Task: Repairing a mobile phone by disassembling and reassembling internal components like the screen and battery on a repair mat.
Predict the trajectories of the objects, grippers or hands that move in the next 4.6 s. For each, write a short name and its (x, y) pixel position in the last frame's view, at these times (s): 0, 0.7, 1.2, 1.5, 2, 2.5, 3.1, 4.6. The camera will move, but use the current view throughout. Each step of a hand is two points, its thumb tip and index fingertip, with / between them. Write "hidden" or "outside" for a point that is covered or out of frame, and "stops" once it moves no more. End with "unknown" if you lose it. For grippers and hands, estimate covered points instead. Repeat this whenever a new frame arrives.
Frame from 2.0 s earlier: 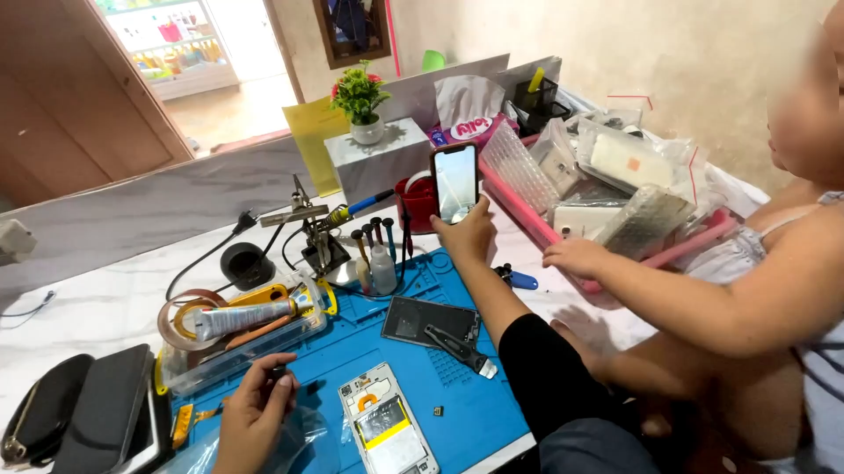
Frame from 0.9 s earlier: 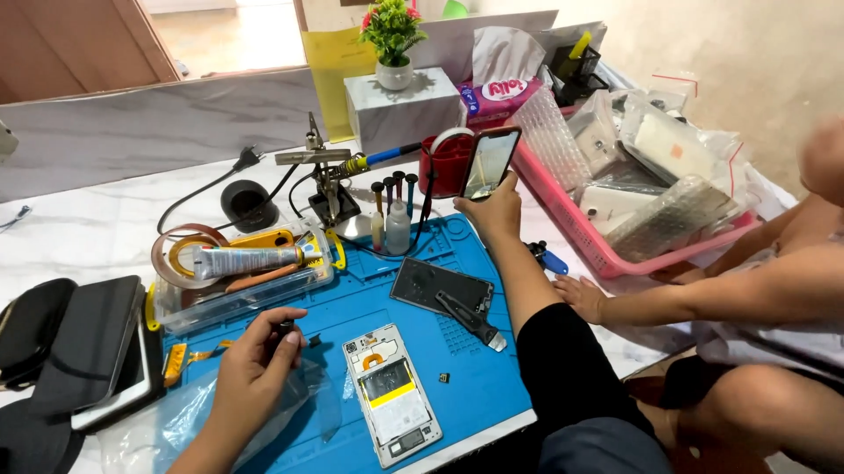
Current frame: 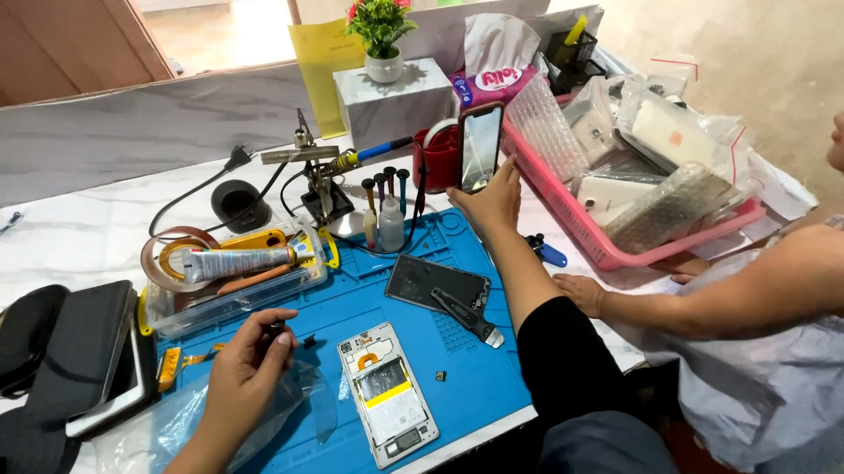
black precision screwdriver: (270, 337) (291, 361) (331, 319) (355, 308) (367, 280) (385, 252) (366, 294) (377, 302)
left hand: (288, 341)/(295, 314) (265, 387)/(273, 367) (297, 376)/(269, 327) (286, 421)/(281, 393) (278, 432)/(275, 398) (264, 434)/(257, 405) (330, 383)/(329, 382) (343, 335)/(349, 344)
right hand: (450, 192)/(516, 157) (310, 387)/(291, 324) (335, 348)/(332, 302) (344, 330)/(341, 321) (358, 299)/(353, 266) (371, 270)/(386, 217) (354, 315)/(364, 252) (361, 321)/(386, 256)

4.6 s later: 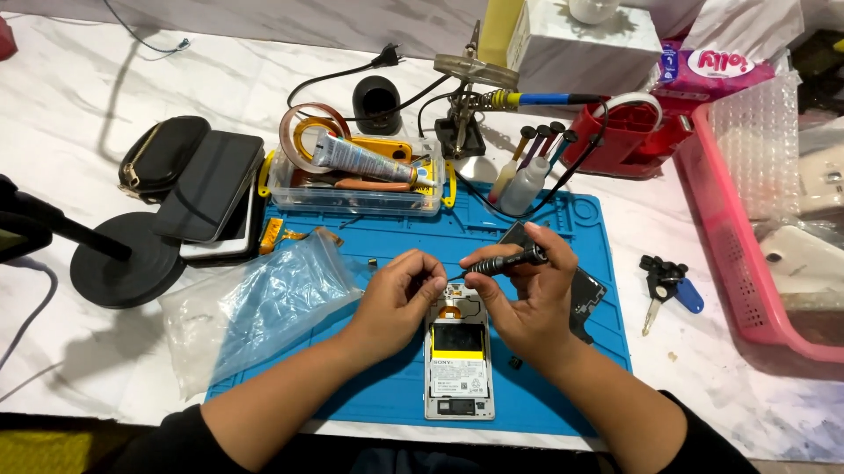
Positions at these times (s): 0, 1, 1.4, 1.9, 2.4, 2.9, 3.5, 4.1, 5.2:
black precision screwdriver: (501, 262) (511, 291) (502, 296) (503, 304) (510, 301) (513, 269) (520, 272) (506, 298) (520, 282)
left hand: (444, 278)/(446, 289) (450, 338)/(470, 326) (452, 340)/(470, 329) (462, 345)/(476, 339) (458, 343)/(474, 330) (452, 335)/(471, 323) (456, 342)/(477, 329) (451, 337)/(471, 325) (483, 421)/(484, 404)
right hand: (473, 275)/(534, 217) (494, 310)/(513, 254) (488, 316)/(501, 260) (487, 324)/(501, 275) (491, 322)/(510, 269) (501, 282)/(521, 227) (501, 292)/(529, 230) (490, 319)/(506, 265) (511, 307)/(518, 259)

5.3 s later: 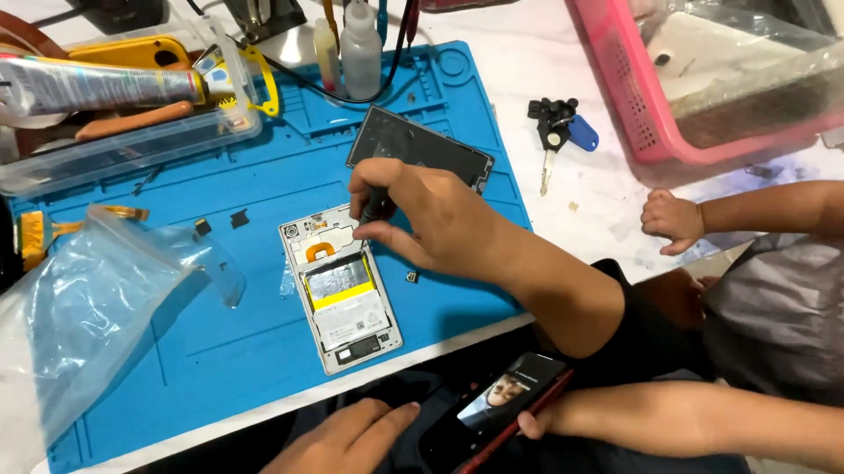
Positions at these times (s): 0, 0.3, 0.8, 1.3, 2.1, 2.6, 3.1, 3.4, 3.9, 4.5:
smartphone in a red case: (498, 408) (495, 387) (510, 404) (426, 348) (453, 338) (457, 300) (438, 285) (433, 269) outside outside
black precision screwdriver: (374, 208) (367, 200) (377, 193) (372, 184) (366, 174) (362, 150) (369, 150) (364, 157) (361, 172) (375, 177)
left hand: (385, 440)/(411, 403) (469, 415)/(420, 329) (454, 404)/(458, 329) (375, 320)/(414, 279) (355, 321)/(492, 303) (348, 337)/(504, 251) (399, 372)/(400, 170) (391, 210)/(396, 222) outside outside
right hand: (360, 236)/(354, 184) (358, 229)/(353, 177) (363, 219)/(357, 170) (354, 218)/(350, 164) (364, 216)/(349, 153) (360, 185)/(345, 140) (354, 191)/(341, 141) (359, 199)/(348, 138) (333, 208)/(338, 133) (358, 208)/(351, 142)

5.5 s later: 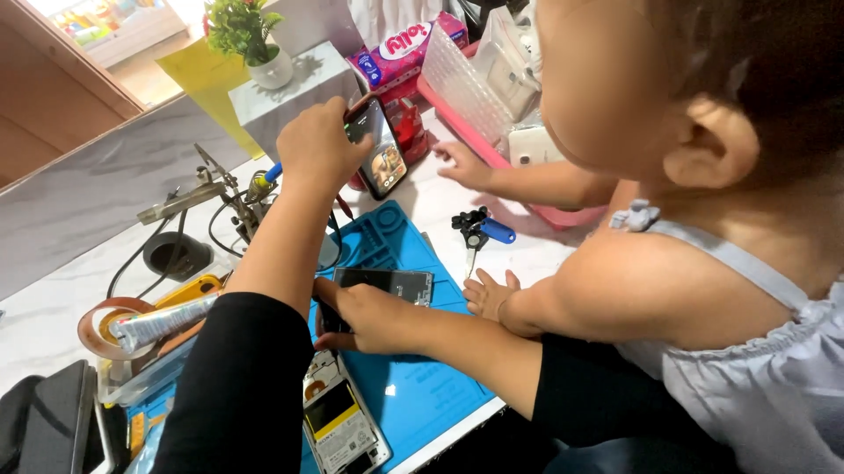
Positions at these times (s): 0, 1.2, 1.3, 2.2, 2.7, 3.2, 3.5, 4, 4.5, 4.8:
smartphone in a red case: (374, 147) (378, 148) (356, 161) stops
black precision screwdriver: (328, 317) (330, 319) (329, 318) (309, 342) (316, 338) (302, 359) (309, 361) (312, 370) (305, 373) (306, 371)
left hand: (367, 138)/(341, 125) (373, 190)/(366, 150) (377, 187)/(375, 133) (286, 373)/(283, 376) (298, 381)/(307, 375) (301, 381)/(308, 369) (280, 382)/(283, 371) (225, 411)/(233, 406) (277, 399)/(272, 400) (266, 392)/(266, 399)
right hand: (301, 346)/(333, 330) (323, 353)/(307, 303) (320, 350)/(306, 303) (308, 358)/(292, 315) (324, 360)/(297, 319) (313, 373)/(283, 346) (315, 378)/(290, 346) (319, 373)/(300, 354) (317, 379)/(289, 368) (318, 379)/(291, 362)

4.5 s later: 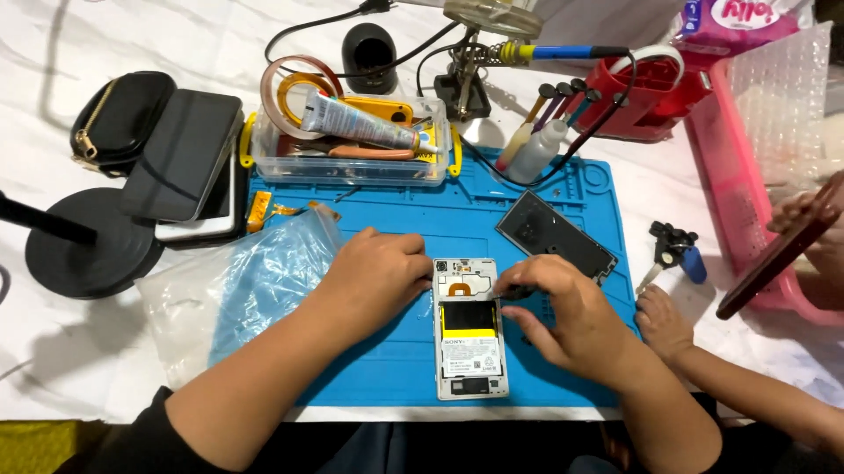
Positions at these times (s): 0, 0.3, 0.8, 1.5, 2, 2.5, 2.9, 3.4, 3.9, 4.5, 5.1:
black precision screwdriver: (517, 291) (518, 290) (536, 286) (563, 310) (552, 316) (591, 371) (582, 378) (561, 387) hidden hidden (533, 379)
left hand: (422, 279)/(420, 278) (427, 269)/(422, 275) (441, 267)/(437, 276) (472, 297)/(472, 280) (474, 304)/(476, 283) (473, 360)/(483, 368) (478, 368)/(496, 374) (476, 364)/(497, 371) (435, 321)/(467, 311) (363, 272)/(386, 249) (401, 300)/(405, 301)
right hand: (513, 301)/(517, 279) (514, 302)/(522, 274) (518, 290)/(553, 261) (535, 322)/(610, 310) (520, 322)/(601, 312) (561, 387)/(631, 358) (552, 390)/(609, 362) (544, 397)/(583, 383) (544, 402)/(561, 389) (533, 399)/(547, 379) (530, 407)/(543, 376)

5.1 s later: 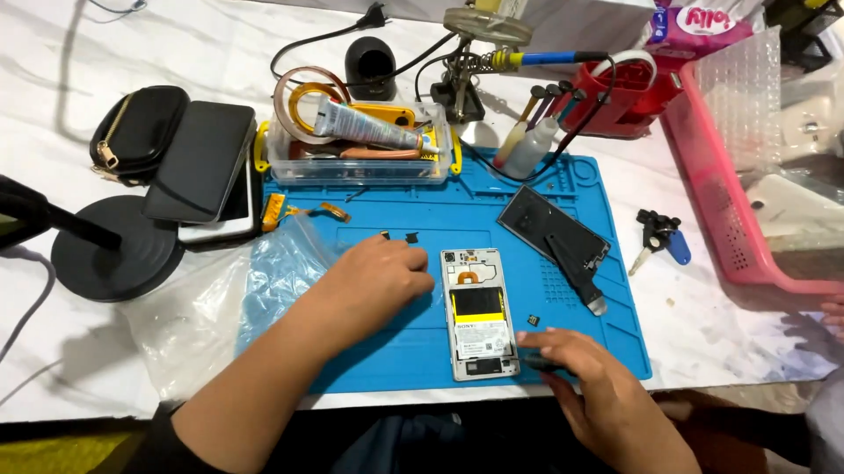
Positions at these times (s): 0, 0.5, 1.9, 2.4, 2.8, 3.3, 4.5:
black precision screwdriver: (538, 357) (541, 356) hidden (565, 341) (537, 370) (535, 365) (486, 363)
left hand: (412, 290)/(415, 292) (428, 298)/(436, 297) (457, 335)/(458, 334) (461, 340)/(459, 341) (458, 344)/(463, 343) (461, 349)/(462, 348) (441, 341)/(460, 340)
right hand: (537, 384)/(548, 351) (524, 368)/(552, 343) (538, 374)/(556, 358) (540, 355)/(584, 320) (517, 384)/(592, 371) (506, 377)/(579, 361) (474, 378)/(496, 348)

